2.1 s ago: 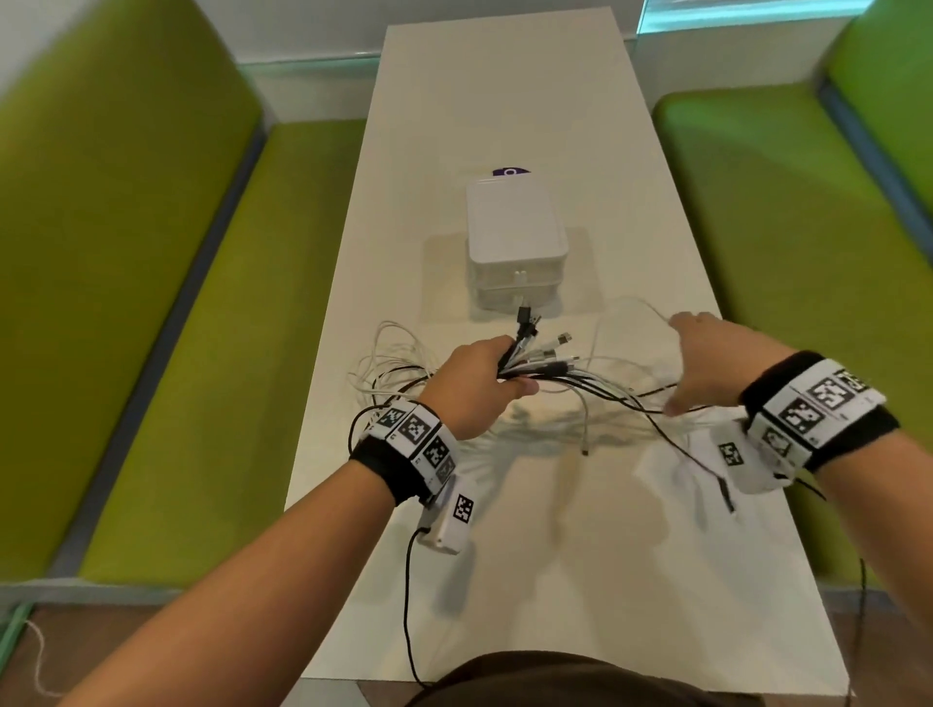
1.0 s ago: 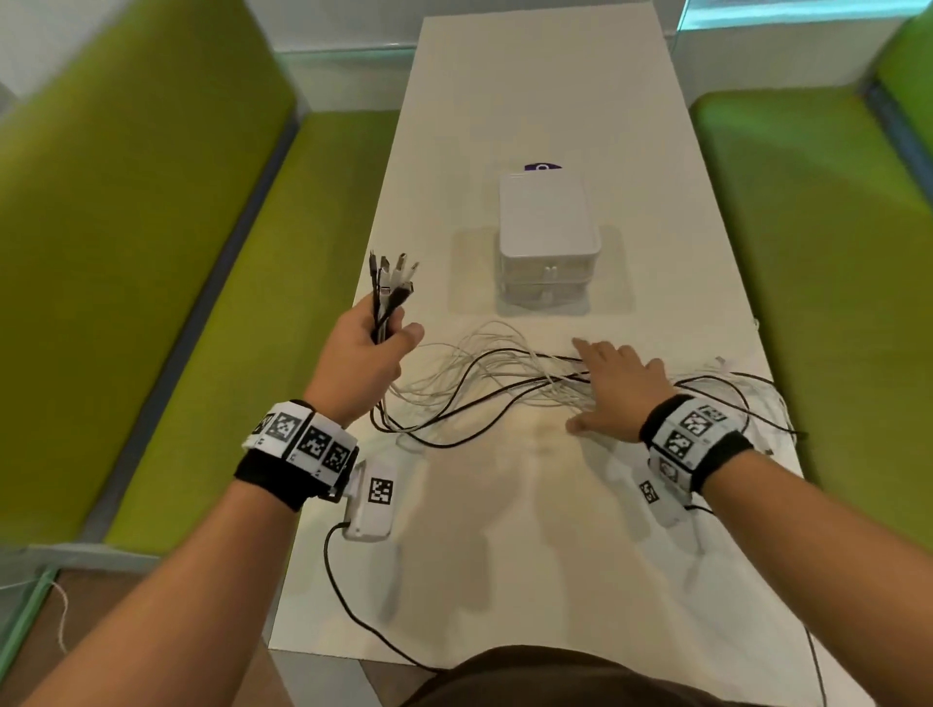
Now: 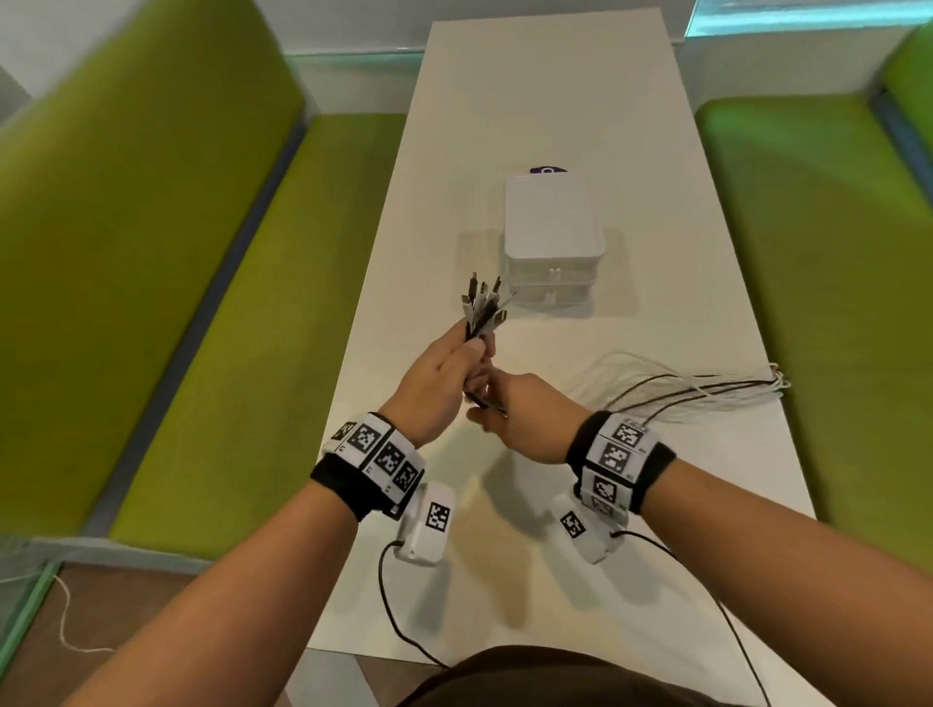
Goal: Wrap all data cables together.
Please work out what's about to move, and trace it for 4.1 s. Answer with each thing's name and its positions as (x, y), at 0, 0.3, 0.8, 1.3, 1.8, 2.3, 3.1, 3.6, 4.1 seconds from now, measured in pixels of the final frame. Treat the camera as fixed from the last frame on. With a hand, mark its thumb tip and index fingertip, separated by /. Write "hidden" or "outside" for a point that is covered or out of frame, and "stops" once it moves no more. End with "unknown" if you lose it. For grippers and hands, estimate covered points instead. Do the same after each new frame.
bundle of black and white data cables: (484, 372) (511, 410) (564, 383) (499, 356) (496, 391) (492, 416) (511, 380) (510, 359) (506, 371)
left hand: (478, 347)/(489, 348) (457, 328)/(460, 346) (477, 327)/(473, 346) (505, 310)/(508, 347) (480, 297)/(489, 330) (482, 305)/(480, 324) (542, 390)/(530, 406) (510, 339)/(516, 377) (486, 332)/(535, 343)
right hand: (463, 423)/(473, 405) (548, 434)/(606, 439) (668, 383)/(714, 385) (482, 404)/(491, 422) (504, 412)/(512, 437) (515, 450)/(538, 447) (518, 359)/(534, 353) (550, 349)/(542, 374) (539, 365)/(541, 373)

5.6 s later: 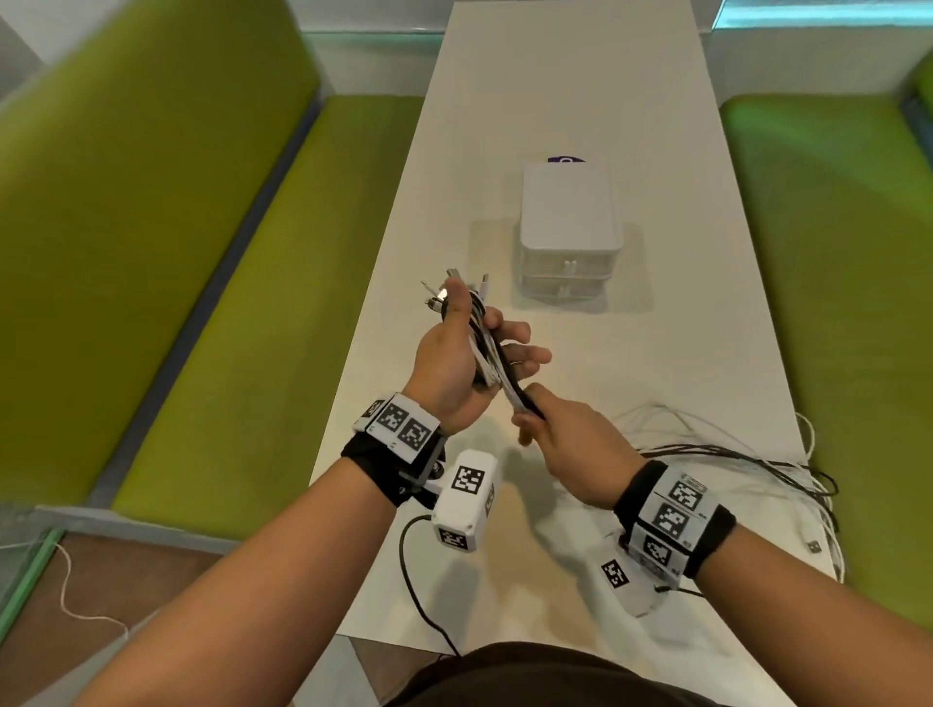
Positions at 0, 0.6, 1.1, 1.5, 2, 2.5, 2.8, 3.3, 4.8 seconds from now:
bundle of black and white data cables: (485, 347) (492, 362) (526, 388) (533, 390) (511, 374) (518, 366) (512, 371) (534, 385) (492, 328)
left hand: (450, 277)/(495, 326) (532, 337)/(495, 378) (557, 425)/(537, 412) (557, 395)/(551, 417) (516, 337)/(547, 382) (515, 329)/(558, 347) (514, 330)/(545, 355) (571, 409)/(563, 384) (507, 288)/(522, 310)
right hand: (516, 413)/(522, 419) (507, 432)/(529, 430) (530, 352)/(524, 348) (560, 363)/(528, 346) (565, 363)/(555, 341) (549, 362)/(556, 374) (527, 378)/(532, 393) (530, 339)/(509, 341) (502, 413)/(547, 441)

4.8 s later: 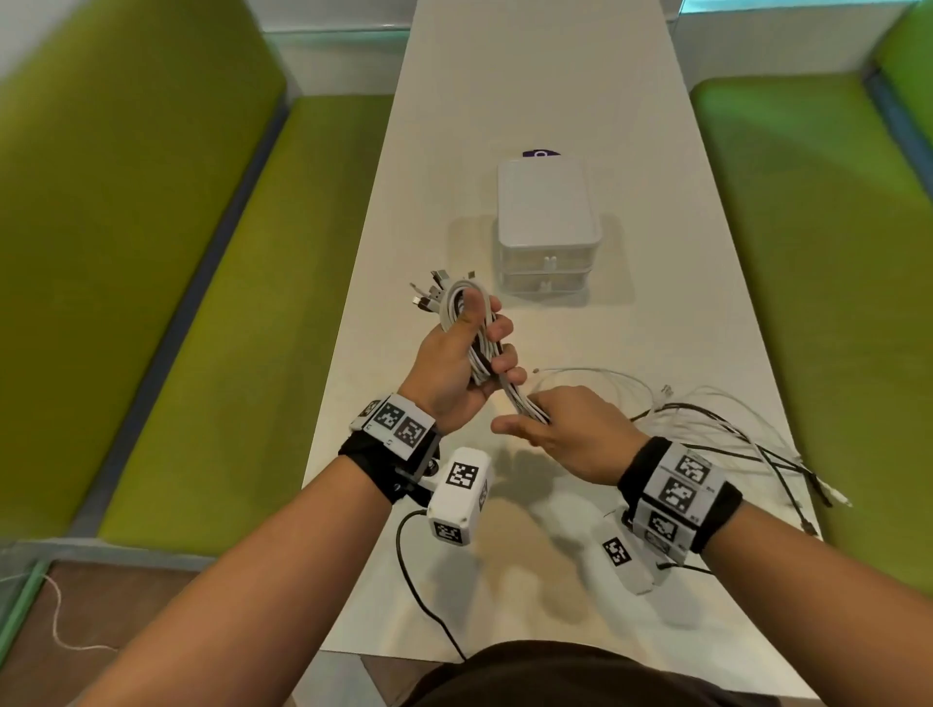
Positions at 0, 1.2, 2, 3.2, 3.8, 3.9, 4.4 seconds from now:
bundle of black and white data cables: (474, 332) (497, 355) (516, 402) (502, 374) (467, 338) (471, 338) (465, 309)
left hand: (486, 292)/(503, 312) (540, 339)/(519, 357) (550, 399)/(548, 416) (519, 344)/(552, 362) (497, 324)/(506, 327) (500, 319)/(507, 329) (517, 308)/(486, 316)
right hand: (489, 418)/(537, 442) (510, 406)/(513, 417) (538, 333)/(507, 330) (527, 363)/(532, 356) (507, 415)/(512, 411) (508, 420)/(516, 424) (504, 441)/(497, 448)

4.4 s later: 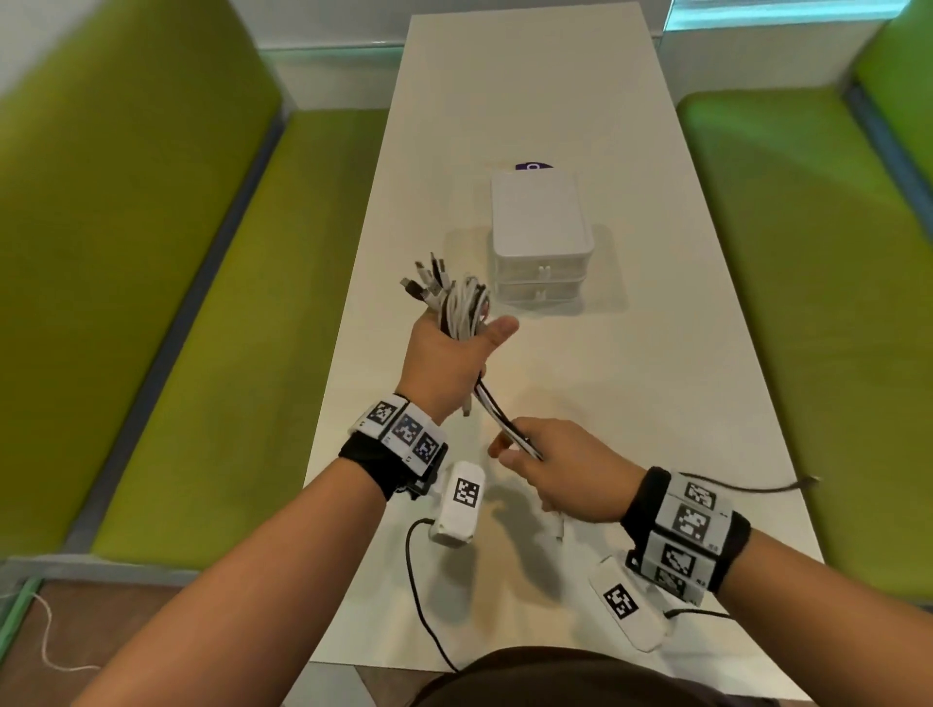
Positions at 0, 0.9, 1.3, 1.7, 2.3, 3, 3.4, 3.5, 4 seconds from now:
bundle of black and white data cables: (462, 318) (502, 407) (493, 382) (497, 387) (495, 384) (438, 331) (505, 410) (507, 411) (520, 410)
left hand: (513, 316)/(482, 324) (527, 429)/(540, 417) (524, 392)/(529, 375) (521, 371)/(524, 365) (526, 375)/(532, 364) (461, 306)/(462, 325) (523, 356)/(545, 392) (511, 351)/(549, 385) (546, 439)/(554, 418)
right hand: (502, 448)/(496, 454) (510, 352)/(483, 347) (520, 334)/(510, 318) (530, 350)/(508, 327) (526, 355)/(512, 329) (535, 474)/(495, 450) (521, 394)/(515, 376) (517, 385)/(518, 369) (529, 357)/(498, 357)

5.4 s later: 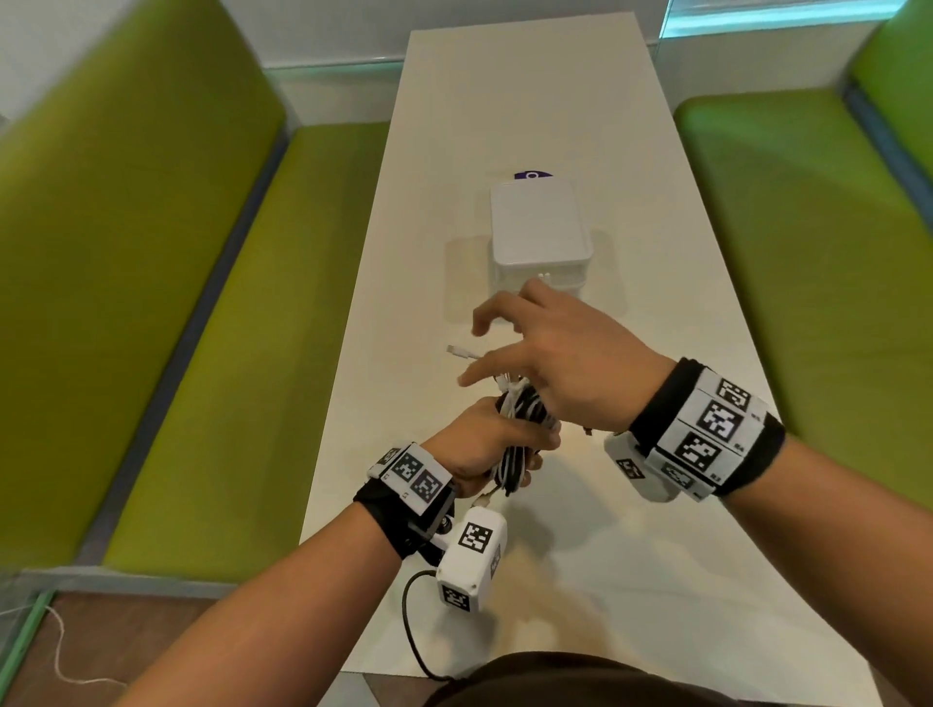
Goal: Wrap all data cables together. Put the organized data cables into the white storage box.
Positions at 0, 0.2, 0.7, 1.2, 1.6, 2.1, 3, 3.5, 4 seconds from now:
bundle of black and white data cables: (520, 423) (514, 413) (505, 404) (505, 396) (536, 416) (532, 420) (535, 373) (524, 280) (526, 282)
clear plastic drawer of the white storage box: (518, 296) (518, 296) (518, 296) (518, 296) (518, 296) (518, 296) (518, 296) (553, 289) (548, 301)
left hand: (556, 442)/(553, 428) (543, 432)/(548, 411) (539, 409)/(548, 394) (540, 400)/(550, 370) (500, 424)/(523, 381) (511, 437)/(525, 378) (509, 395)/(511, 370) (492, 296)/(512, 250) (491, 287)/(505, 260)
right hand: (525, 370)/(473, 381) (527, 359)/(516, 362) (541, 361)/(538, 348) (531, 357)/(532, 348) (544, 325)/(506, 408) (517, 475)/(531, 443) (510, 399)/(511, 349) (537, 311)/(539, 323) (539, 333)/(541, 353)

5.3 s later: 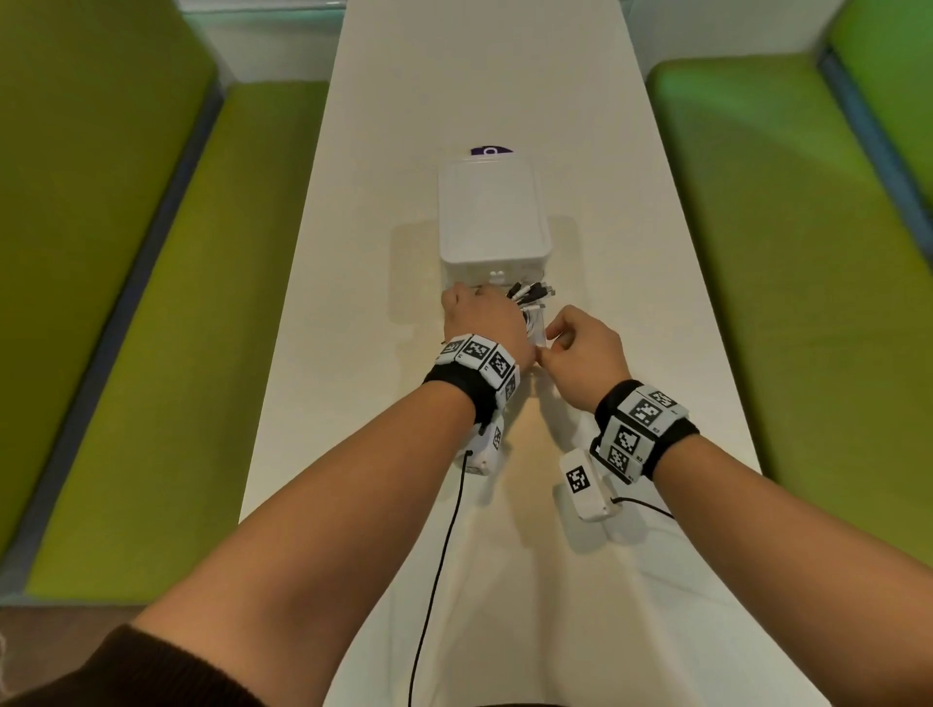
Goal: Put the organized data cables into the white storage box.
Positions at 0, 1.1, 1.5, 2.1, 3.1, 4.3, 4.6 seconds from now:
bundle of black and white data cables: (522, 309) (497, 329) (490, 335) (478, 338) (478, 333) (482, 330) (488, 332)
clear plastic drawer of the white storage box: (518, 338) (491, 364) stops
left hand: (531, 335)/(494, 322) (488, 310)/(478, 319) (482, 305)/(468, 304) (469, 311)/(473, 308) (482, 371)/(466, 333) (502, 386)/(486, 331) (498, 383)/(487, 331)
right hand: (541, 350)/(549, 342) (510, 307)/(504, 295) (502, 297)/(499, 298) (489, 322)/(490, 309) (479, 321)/(487, 292) (503, 320)/(492, 313) (525, 289)/(521, 248)

